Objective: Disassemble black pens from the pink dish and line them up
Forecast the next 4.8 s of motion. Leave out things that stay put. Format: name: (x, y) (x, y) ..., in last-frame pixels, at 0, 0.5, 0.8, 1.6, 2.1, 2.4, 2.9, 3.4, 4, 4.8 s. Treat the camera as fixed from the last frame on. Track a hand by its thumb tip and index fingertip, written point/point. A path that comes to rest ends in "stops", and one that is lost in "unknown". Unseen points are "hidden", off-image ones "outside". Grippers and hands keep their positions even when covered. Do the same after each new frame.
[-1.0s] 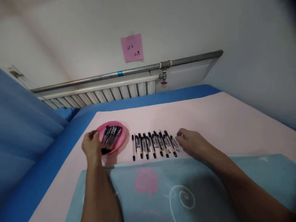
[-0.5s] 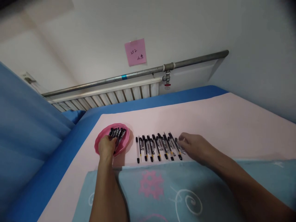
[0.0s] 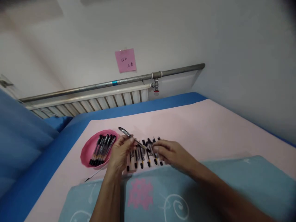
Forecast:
black and clear pen barrel: (140, 144) (153, 156) (151, 156) (151, 157) (152, 156) (153, 159) (172, 143) (164, 160) (176, 146) (167, 142)
black and clear pen cap: (124, 131) (122, 138) (129, 143) (128, 145) (127, 144) (128, 144) (119, 145) (137, 147) (115, 144) (138, 147)
thin black ink refill: hidden hidden hidden hidden hidden hidden hidden hidden (133, 141) (158, 154)
left hand: (133, 138)/(131, 137) (121, 135)/(121, 135) (133, 139)/(136, 135) (135, 139)/(138, 138) (135, 139)/(138, 138) (136, 140)/(139, 139) (126, 137)/(127, 137) (147, 144)/(146, 144) (122, 137)/(119, 138) (148, 143)/(145, 145)
right hand: (157, 147)/(153, 150) (156, 157)/(155, 162) (153, 157)/(155, 164) (152, 155)/(151, 157) (153, 157)/(153, 158) (152, 156)/(152, 163) (174, 143)/(172, 146) (166, 159)/(163, 162) (178, 145)/(177, 148) (167, 148)/(164, 152)

